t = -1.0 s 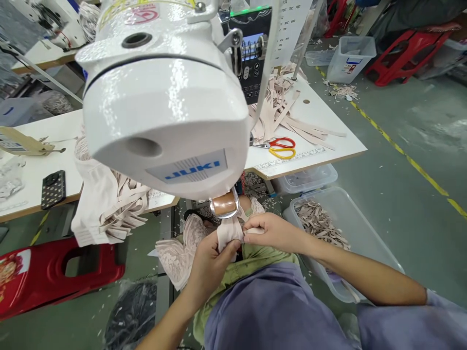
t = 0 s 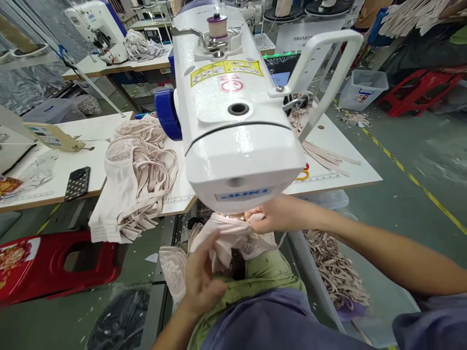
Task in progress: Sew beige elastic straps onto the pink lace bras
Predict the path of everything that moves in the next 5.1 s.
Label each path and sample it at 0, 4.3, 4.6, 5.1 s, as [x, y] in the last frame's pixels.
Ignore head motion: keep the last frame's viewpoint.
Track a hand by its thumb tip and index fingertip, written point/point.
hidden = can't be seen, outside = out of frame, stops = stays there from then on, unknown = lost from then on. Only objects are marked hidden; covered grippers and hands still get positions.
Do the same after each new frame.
pink lace bra piece: [232, 238] [257, 255] [274, 263] [247, 251]
right hand: [255, 228]/[259, 233] [264, 235]/[258, 241] [264, 259]/[261, 271] [254, 248]/[249, 242]

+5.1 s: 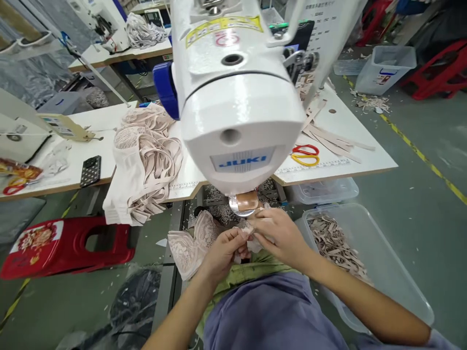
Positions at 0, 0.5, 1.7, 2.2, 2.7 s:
pink lace bra piece: [250, 233] [244, 228] [242, 228] stops
red and yellow scissors: [302, 155] [302, 155] hidden [259, 239] [255, 245]
left hand: [250, 230]/[248, 245] [246, 226]/[247, 242] [235, 219]/[238, 230] [239, 226]/[239, 236] [233, 221]/[233, 235]

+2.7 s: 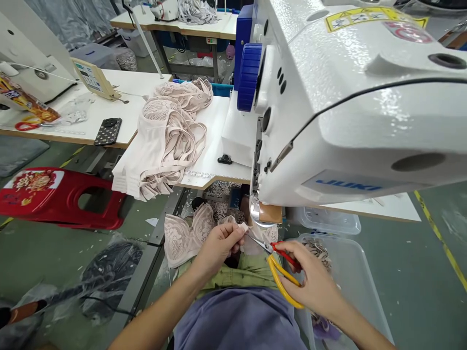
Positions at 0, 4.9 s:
pink lace bra piece: [252, 238] [257, 224]
red and yellow scissors: [277, 262] [333, 170]
left hand: [248, 227]/[241, 240] [263, 243]/[264, 209]
right hand: [280, 268]/[271, 249] [322, 237]/[312, 238]

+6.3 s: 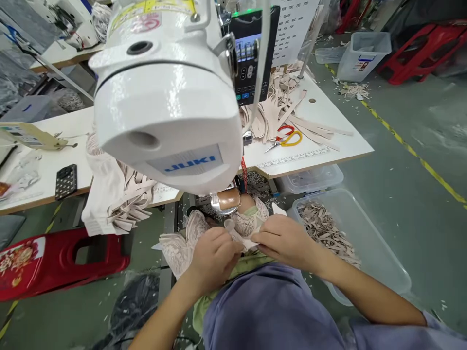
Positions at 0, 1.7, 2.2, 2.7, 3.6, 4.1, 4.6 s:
pink lace bra piece: [247, 228] [236, 212] [245, 204] stops
pink lace bra piece: [182, 245] hidden [214, 266] [280, 244] [265, 225] [268, 228] [262, 232]
right hand: [257, 238]/[255, 243] [249, 220]/[244, 206] [232, 220]/[229, 215] [271, 132]/[270, 130] unknown

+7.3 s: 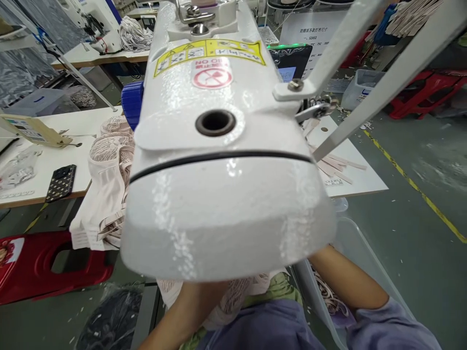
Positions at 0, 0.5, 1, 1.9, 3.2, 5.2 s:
pink lace bra piece: [237, 295] [251, 261] [248, 263] [250, 254] [241, 252] [236, 281]
left hand: [233, 242]/[240, 233] [226, 249]/[233, 239] [226, 250]/[232, 240] [253, 258]/[245, 234] [213, 240]/[213, 232] [239, 273]/[239, 286]

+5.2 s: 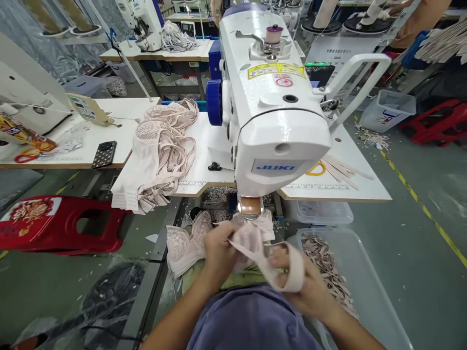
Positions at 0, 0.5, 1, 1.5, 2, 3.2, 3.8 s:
pink lace bra piece: [247, 245] [261, 263] [249, 234] [250, 244] [253, 243] [256, 248] [256, 249]
beige elastic strap: [286, 264] [272, 258] [259, 252] [248, 247] [263, 234] [251, 238] [252, 233]
left hand: [251, 239]/[249, 250] [236, 254]/[232, 263] [220, 224]/[227, 223] [244, 246]/[246, 255] [243, 247]/[252, 245] [246, 232]/[251, 235] [247, 238]/[252, 241]

